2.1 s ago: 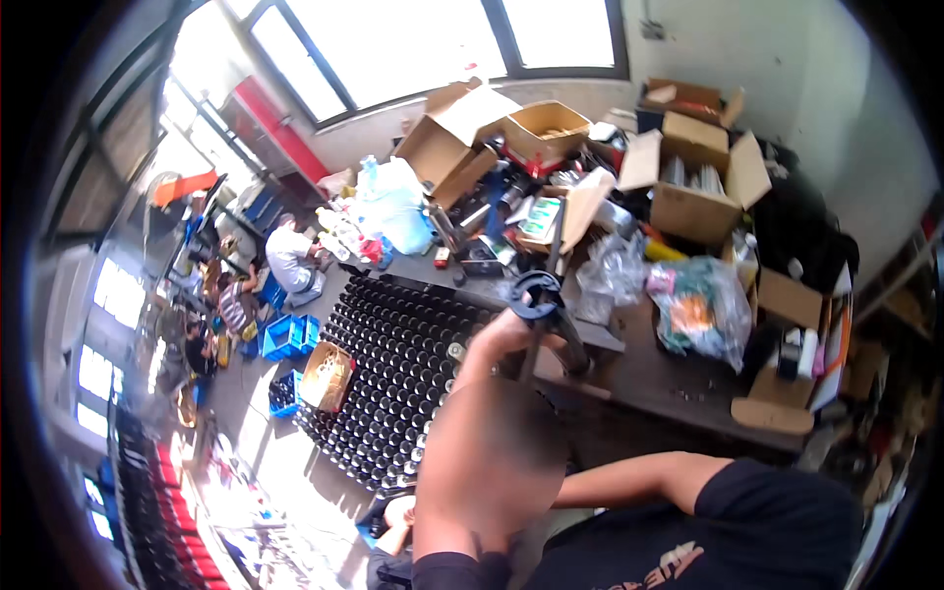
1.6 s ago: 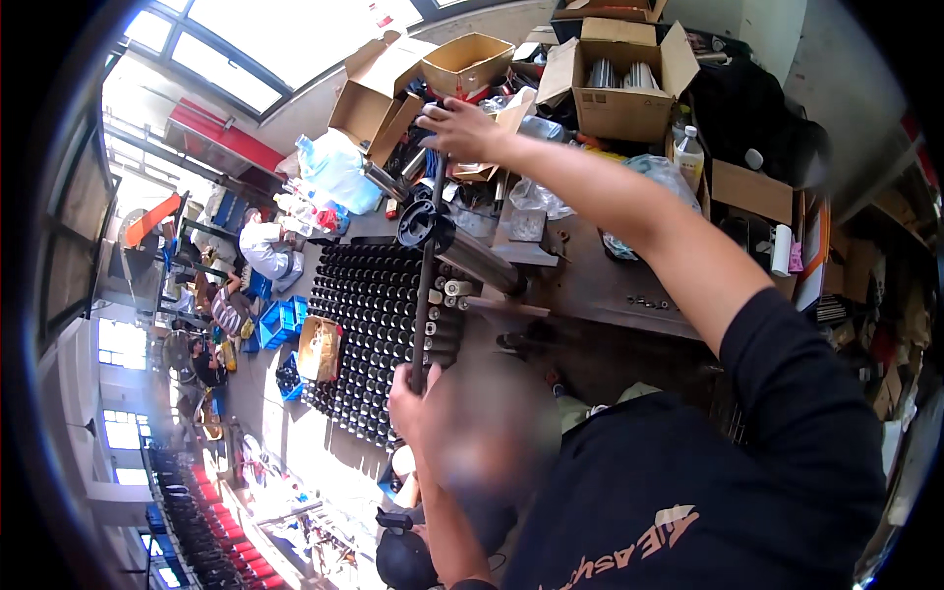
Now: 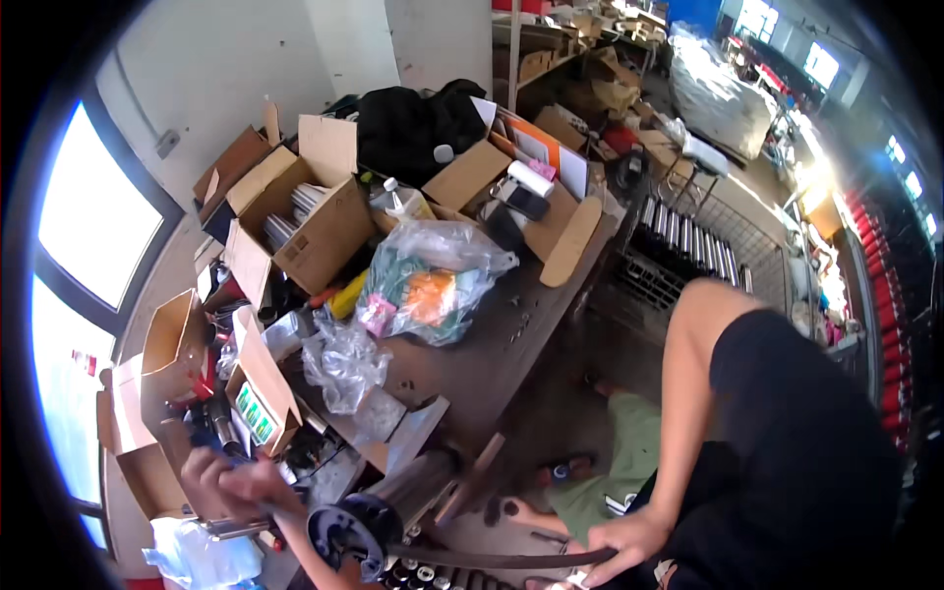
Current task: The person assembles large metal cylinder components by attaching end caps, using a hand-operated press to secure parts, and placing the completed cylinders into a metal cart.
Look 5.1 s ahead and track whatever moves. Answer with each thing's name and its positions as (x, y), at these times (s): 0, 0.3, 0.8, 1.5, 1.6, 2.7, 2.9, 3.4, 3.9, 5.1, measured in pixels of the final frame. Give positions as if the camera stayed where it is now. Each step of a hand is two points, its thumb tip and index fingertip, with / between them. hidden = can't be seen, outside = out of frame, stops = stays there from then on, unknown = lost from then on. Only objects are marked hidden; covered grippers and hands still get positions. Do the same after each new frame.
steel cylinder with black end caps: (404, 493) (404, 493) (404, 493) (404, 493) (404, 493) (397, 493) (506, 507) (502, 478) (529, 474) (510, 517)
long metal rod: (420, 553) (397, 559) outside (344, 422) (346, 419) (421, 292) (493, 295) (487, 359) (486, 383) (522, 410)
left hand: (224, 470)/(229, 469) (259, 417)/(214, 405) outside (320, 563)/(327, 582) (317, 558)/(326, 574) (373, 501)/(371, 476) (511, 537)/(475, 466) (582, 513)/(488, 436) (549, 524)/(513, 430) (472, 558)/(489, 491)
right hand: (587, 585)/(615, 565) outside (267, 440)/(237, 439) (377, 268)/(368, 255) (380, 262)/(368, 248) (470, 194)/(470, 189) (544, 277)/(554, 273) (522, 381)/(535, 380) (535, 404)/(538, 408) (566, 344)/(568, 345)

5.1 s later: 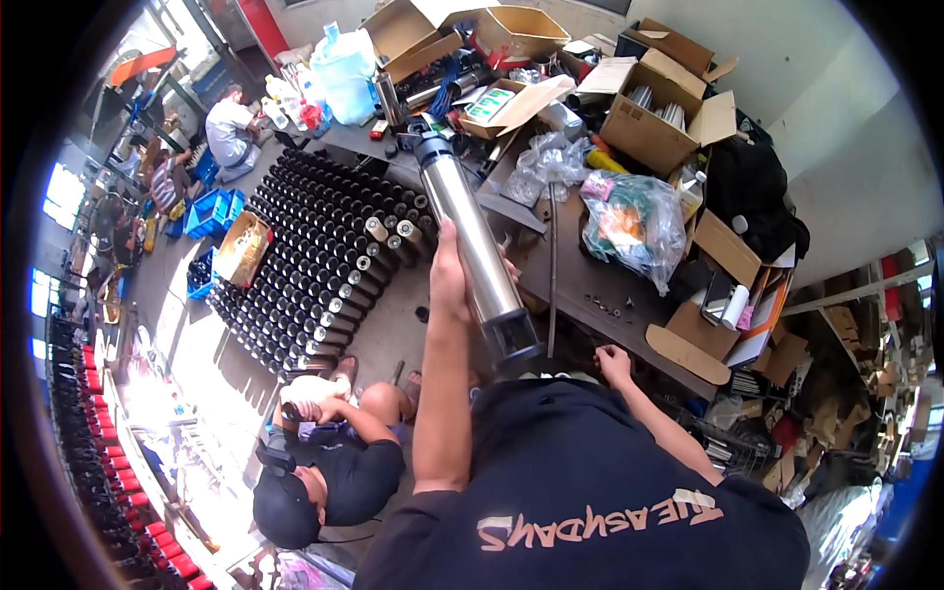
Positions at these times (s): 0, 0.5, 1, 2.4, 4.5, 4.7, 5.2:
steel cylinder with black end caps: (474, 248) (466, 231) (465, 228) (465, 227) hidden outside (645, 573)
left hand: (437, 220)/(491, 235) (415, 229)/(471, 212) (427, 229)/(483, 205) (432, 223)/(492, 228) unknown
right hand: (598, 348)/(596, 352) (596, 352)/(594, 354) (591, 347)/(589, 350) (613, 372)/(618, 375) (657, 575)/(644, 579) (625, 574)/(615, 571) (612, 587)/(602, 575)

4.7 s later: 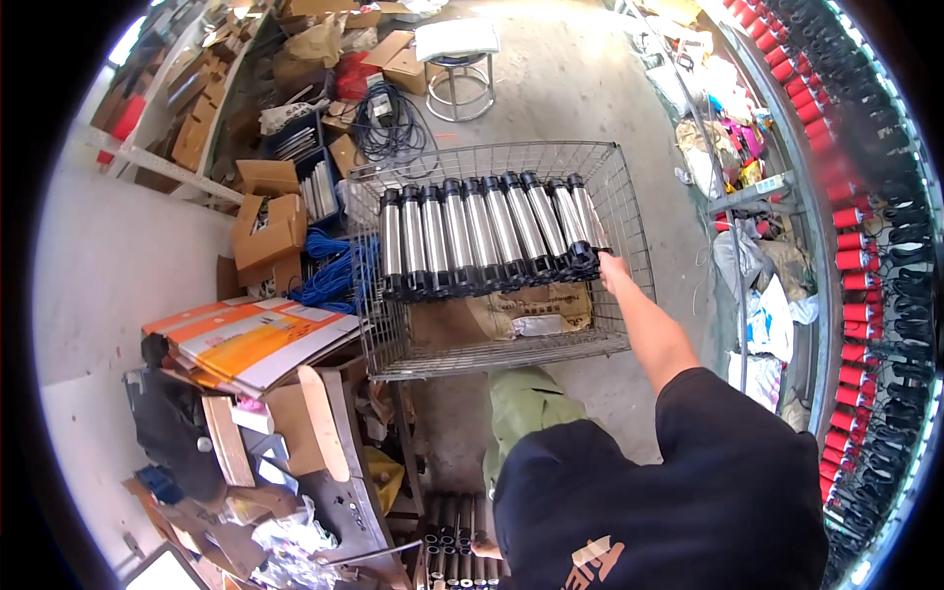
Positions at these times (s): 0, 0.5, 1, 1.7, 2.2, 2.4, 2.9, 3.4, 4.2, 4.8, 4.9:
long metal rod: (372, 555) (372, 555) (372, 555) (372, 555) (372, 555) (372, 555) (372, 555) (372, 555) (372, 555) (354, 564) (358, 569)
steel cylinder with black end caps: hidden hidden hidden hidden hidden hidden hidden (478, 549) outside outside outside
left hand: outside (319, 486)/(337, 481) unknown
right hand: (598, 247)/(600, 258) (622, 242)/(611, 255) (565, 272)/(564, 278) (418, 339)/(421, 338) (457, 347)/(459, 338) (443, 348)/(445, 338) (434, 396)/(433, 387) (410, 488)/(410, 477) (390, 495)/(394, 493) (379, 519)/(382, 503) (385, 524)/(389, 509)

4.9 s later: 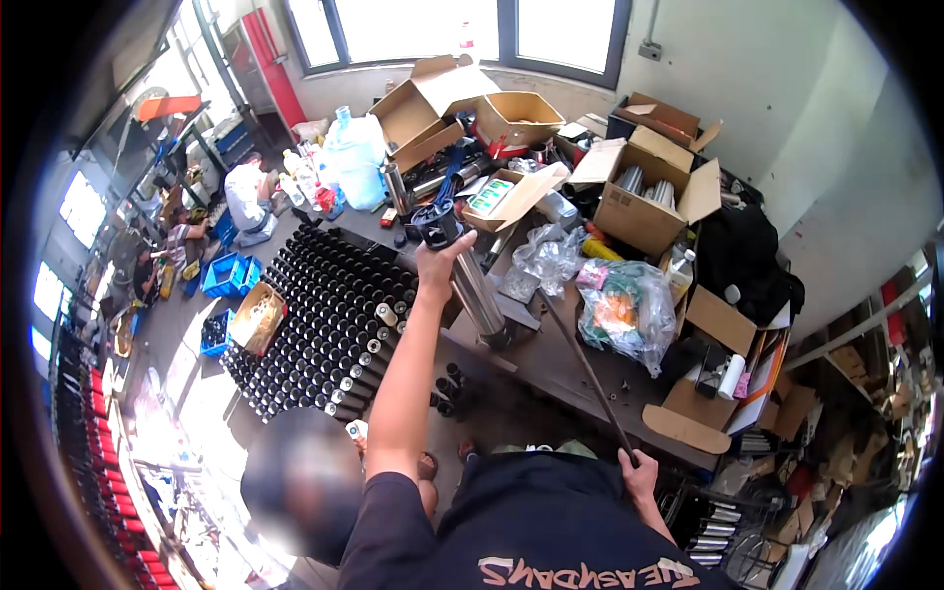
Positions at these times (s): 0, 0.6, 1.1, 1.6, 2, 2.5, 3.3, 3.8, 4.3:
long metal rod: (588, 372) (592, 365) (583, 327) (610, 270) (624, 238) (498, 258) (449, 297) (483, 227) (516, 255)
steel cylinder with black end caps: (469, 283) (481, 285) (486, 284) (496, 260) (502, 297) (478, 285) stops
left hand: (472, 236)/(463, 231) (505, 278)/(482, 257) (514, 288)/(497, 259) (532, 276)/(502, 252) (528, 267)/(498, 257) (510, 269)/(480, 254) (395, 360)/(405, 369) (405, 287)/(403, 296) (428, 223)/(415, 219)
right hand: (623, 450)/(630, 462) (618, 460)/(623, 473) (660, 406)/(669, 403) (383, 372)/(358, 381) (528, 175)/(511, 168) (626, 334)/(655, 330) (489, 284)/(495, 274) (532, 168)/(543, 164) (639, 290)/(656, 287)

